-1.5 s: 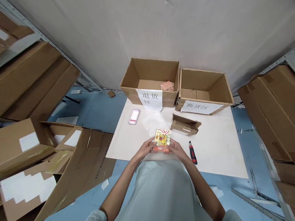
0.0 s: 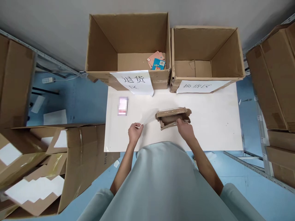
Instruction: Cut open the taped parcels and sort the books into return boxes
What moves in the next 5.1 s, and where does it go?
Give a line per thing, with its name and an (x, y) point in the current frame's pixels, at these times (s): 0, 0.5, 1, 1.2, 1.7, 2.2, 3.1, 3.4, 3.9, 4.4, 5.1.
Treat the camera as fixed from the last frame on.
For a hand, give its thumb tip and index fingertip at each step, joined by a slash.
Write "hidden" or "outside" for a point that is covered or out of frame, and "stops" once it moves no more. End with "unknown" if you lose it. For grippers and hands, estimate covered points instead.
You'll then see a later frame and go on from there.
translucent plastic wrapper: (149, 117) (132, 129) (134, 128) (142, 128) (128, 128) (135, 135) (177, 132) (176, 129) (167, 128) (167, 128) (211, 193)
small opened cardboard parcel: (173, 117) (160, 131) (159, 140) (163, 138) (176, 126) (173, 124) (166, 133) (166, 133) (169, 130) (168, 129) (213, 200)
left hand: (141, 125)/(141, 126) (122, 126)/(121, 127) (125, 124)/(122, 126) (136, 126)/(133, 127) (115, 127)/(112, 130) (124, 132)/(121, 131) (166, 136)/(166, 136) (160, 136)/(160, 124) (161, 136)/(154, 122) (155, 126)/(157, 126) (205, 186)/(203, 178)
right hand: (178, 123)/(177, 124) (169, 138)/(170, 139) (174, 143)/(174, 142) (176, 139)/(176, 138) (195, 126)/(194, 126) (177, 135)/(177, 135) (180, 141)/(175, 136) (180, 139)/(176, 131) (173, 133)/(169, 127) (186, 131)/(180, 130) unknown

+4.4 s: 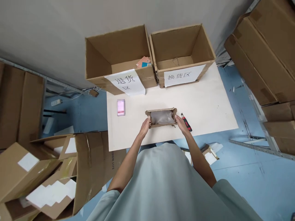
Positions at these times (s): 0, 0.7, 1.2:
translucent plastic wrapper: (161, 117) (211, 170) hidden
small opened cardboard parcel: (161, 118) (211, 170) (185, 200)
left hand: (148, 115)/(152, 118) (199, 157)/(199, 154) (180, 176)/(180, 172)

